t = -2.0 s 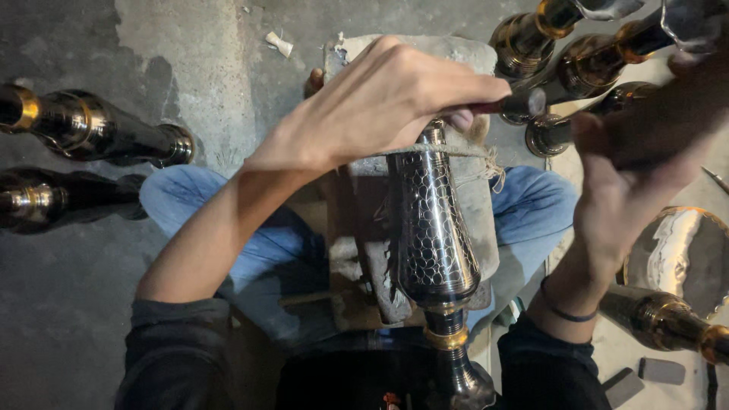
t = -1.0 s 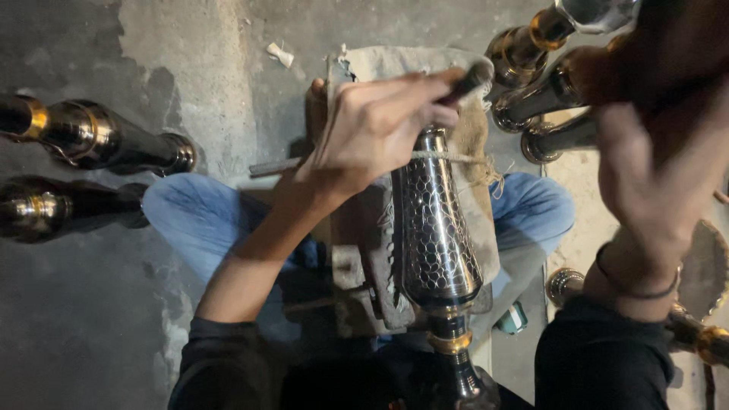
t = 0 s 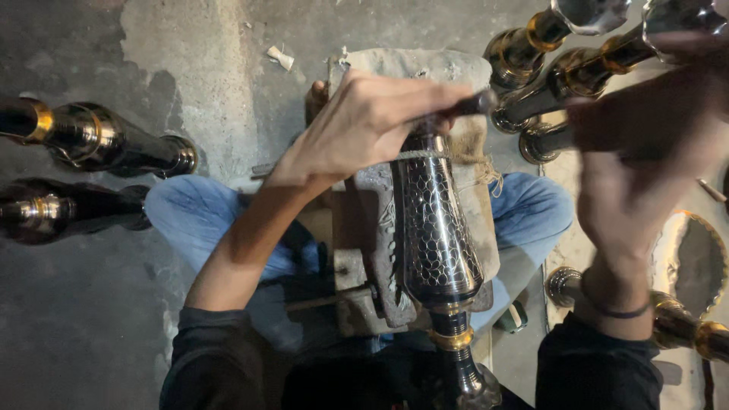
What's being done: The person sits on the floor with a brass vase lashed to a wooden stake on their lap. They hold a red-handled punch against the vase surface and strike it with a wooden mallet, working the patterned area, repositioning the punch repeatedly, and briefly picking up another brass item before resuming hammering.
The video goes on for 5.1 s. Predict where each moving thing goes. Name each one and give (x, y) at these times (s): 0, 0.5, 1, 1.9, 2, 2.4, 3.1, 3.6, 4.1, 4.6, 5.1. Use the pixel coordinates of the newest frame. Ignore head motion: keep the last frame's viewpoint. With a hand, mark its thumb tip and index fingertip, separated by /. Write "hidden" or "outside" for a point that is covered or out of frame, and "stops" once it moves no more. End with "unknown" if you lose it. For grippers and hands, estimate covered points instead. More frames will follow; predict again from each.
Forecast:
red-handled metal punch: (465, 107) (432, 109) (423, 93) (400, 102) (401, 107) (398, 109) (392, 113) (387, 109) (375, 128) (366, 128) (357, 127)
wooden mallet stick: (649, 108) (473, 72) (497, 27) (493, 47) (523, 30) (422, 114) (382, 74) (448, 61) (428, 68) (380, 121) (381, 89)
left hand: (439, 122)/(460, 104) (421, 116)/(431, 100) (414, 105)/(424, 88) (399, 110)/(411, 104) (403, 114)/(413, 107) (395, 114)/(410, 99) (387, 113)/(395, 111) (388, 126)/(396, 119) (375, 131)/(386, 135) (368, 126)/(368, 117) (368, 130)/(362, 123)
right hand: (602, 126)/(626, 89) (579, 73)/(535, 2) (583, 91)/(588, 8) (569, 87)/(566, 11) (581, 98)/(585, 13) (520, 97)/(483, 27) (505, 68)/outside (576, 104)/(532, 18) (539, 73)/outside (494, 70)/(447, 42) (500, 74)/(403, 4)

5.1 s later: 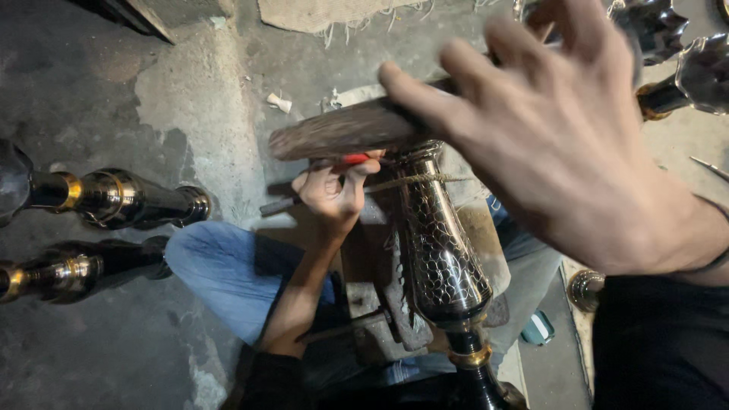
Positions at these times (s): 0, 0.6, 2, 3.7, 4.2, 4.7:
dark brass vase with honeycomb engraving: (447, 269) (447, 269) (388, 253) (491, 30) (512, 44) (537, 60)
red-handled metal punch: (355, 158) (311, 261) hidden hidden hidden hidden
wooden mallet stick: (370, 125) (594, 179) (570, 163) (545, 191) (542, 185) (535, 181)
left hand: (366, 160)/(360, 154) (320, 274)/(315, 266) (299, 247)/(292, 191) (461, 47)/(435, 26) unknown
right hand: (478, 98)/(380, 51) (556, 199)/(575, 191) (543, 191)/(565, 189) (528, 210)/(545, 213) (525, 209)/(546, 207) (520, 208)/(542, 202)

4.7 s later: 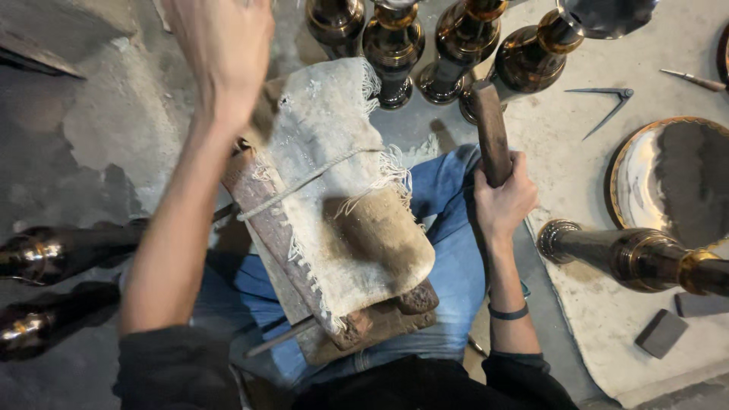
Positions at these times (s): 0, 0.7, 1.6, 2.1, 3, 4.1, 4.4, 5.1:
red-handled metal punch: hidden hidden (653, 56) (637, 45) hidden (43, 320) (72, 331) (43, 384)
wooden mallet stick: (491, 134) (436, 151) (420, 141) (414, 136) (452, 153) (476, 139) (474, 141) (463, 144)
dark brass vase with gold bands: (640, 257) (629, 228) (676, 113) (647, 101) (599, 73) stops
smooth dark brass vase with gold bands: (29, 328) (29, 328) (29, 328) (29, 328) (29, 328) (75, 293) (91, 299) (72, 327)
right hand: (481, 165)/(503, 155) (460, 183)/(468, 161) (446, 166)/(463, 154) (450, 176)/(462, 167) (470, 171)/(477, 148) (476, 125)/(498, 111) (477, 129)/(496, 117) (479, 153)/(484, 130)

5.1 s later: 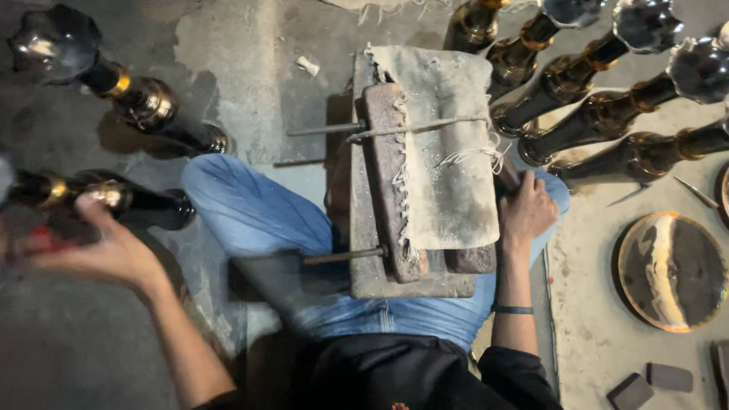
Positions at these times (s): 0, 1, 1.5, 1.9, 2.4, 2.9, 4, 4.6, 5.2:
red-handled metal punch: (43, 240) (114, 86) (406, 178) (446, 309) (414, 261) (400, 233) (392, 217) (420, 98) (462, 91)
wooden mallet stick: (508, 177) (505, 176) (499, 174) (494, 166) (489, 218) (500, 247) (500, 247) (483, 240) (557, 220)
smooth dark brass vase with gold bands: (150, 107) (151, 87) (390, 147) (431, 238) (447, 239) stops
frayed lashing rope: (424, 126) (424, 126) (424, 126) (424, 126) (424, 126) (417, 131) (425, 171) stops
left hand: (92, 207)/(4, 243) (170, 76)/(53, 49) (421, 245)/(429, 241) (447, 357)/(437, 348) (438, 349)/(420, 320) (440, 313)/(416, 273) (434, 295)/(402, 247) (429, 124)/(442, 88) (451, 116)/(465, 72)
right hand: (510, 195)/(522, 176) (506, 198)/(522, 176) (498, 197)/(518, 176) (496, 196)/(513, 177) (488, 222)/(497, 187) (462, 135)/(463, 111) (496, 228)/(498, 213) (482, 243)/(486, 230) (507, 263)/(534, 250)

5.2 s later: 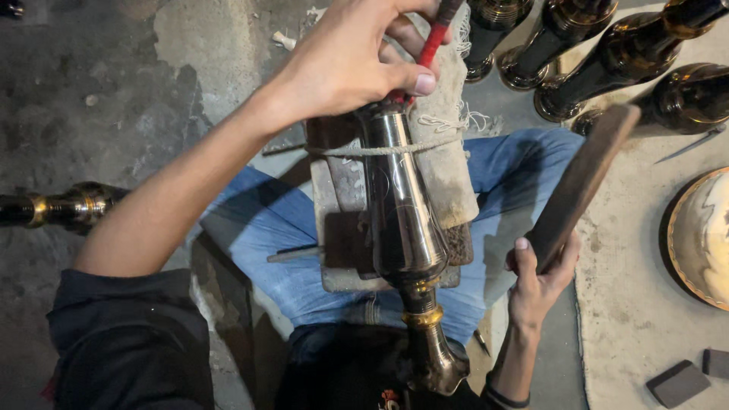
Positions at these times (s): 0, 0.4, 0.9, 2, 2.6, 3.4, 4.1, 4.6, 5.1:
red-handled metal punch: (431, 48) (461, 95) (469, 121) (464, 126) (470, 116) (479, 113) (475, 106) (467, 123) (471, 114)
wooden mallet stick: (575, 188) (580, 159) (542, 170) (506, 176) (567, 162) (573, 147) (578, 135) (524, 138) (618, 129)
left hand: (420, 81)/(433, 24) (435, 112)/(483, 78) (453, 114)/(458, 113) (429, 129)/(453, 124) (439, 130)/(470, 108) (438, 121)/(489, 99) (435, 115)/(480, 93) (436, 127)/(484, 108) (438, 115)/(484, 95)
right hand: (521, 239)/(555, 222) (503, 214)/(573, 193) (482, 227)/(554, 193) (474, 258)/(525, 196) (491, 234)/(554, 191) (514, 207)/(594, 174) (503, 212)/(583, 170) (483, 215)/(565, 175) (515, 210)/(615, 183)

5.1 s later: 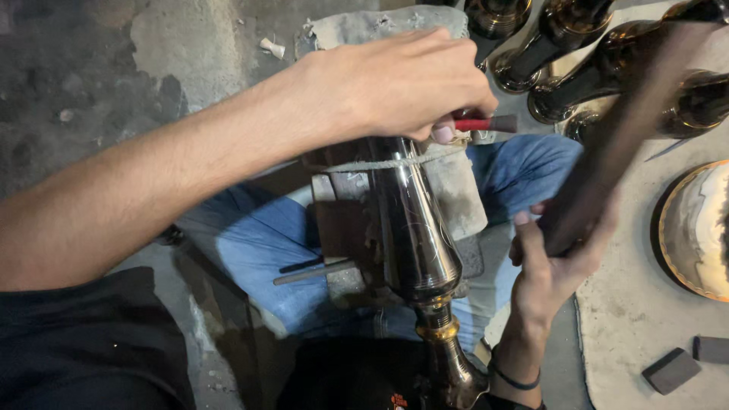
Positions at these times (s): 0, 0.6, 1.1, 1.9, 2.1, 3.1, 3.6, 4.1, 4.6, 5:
wooden mallet stick: (621, 139) (619, 170) (589, 133) (560, 137) (635, 198) (642, 218) (647, 225) (585, 148) (534, 145) (658, 220)
left hand: (439, 125)/(486, 105) (437, 110)/(468, 98) (439, 115)/(468, 111) (441, 111)/(465, 112) (439, 121)/(455, 115) (426, 101)/(461, 114) (430, 109)/(460, 116) (427, 112)/(457, 117) (420, 117)/(459, 113) (423, 113)/(464, 114)
right hand: (517, 216)/(613, 187) (528, 200)/(618, 171) (508, 211)/(604, 194) (533, 207)/(643, 194) (536, 206)/(661, 195) (537, 222)/(668, 231) (547, 221)/(685, 238) (534, 229)/(607, 199) (539, 216)/(641, 176) (553, 223)/(665, 226)

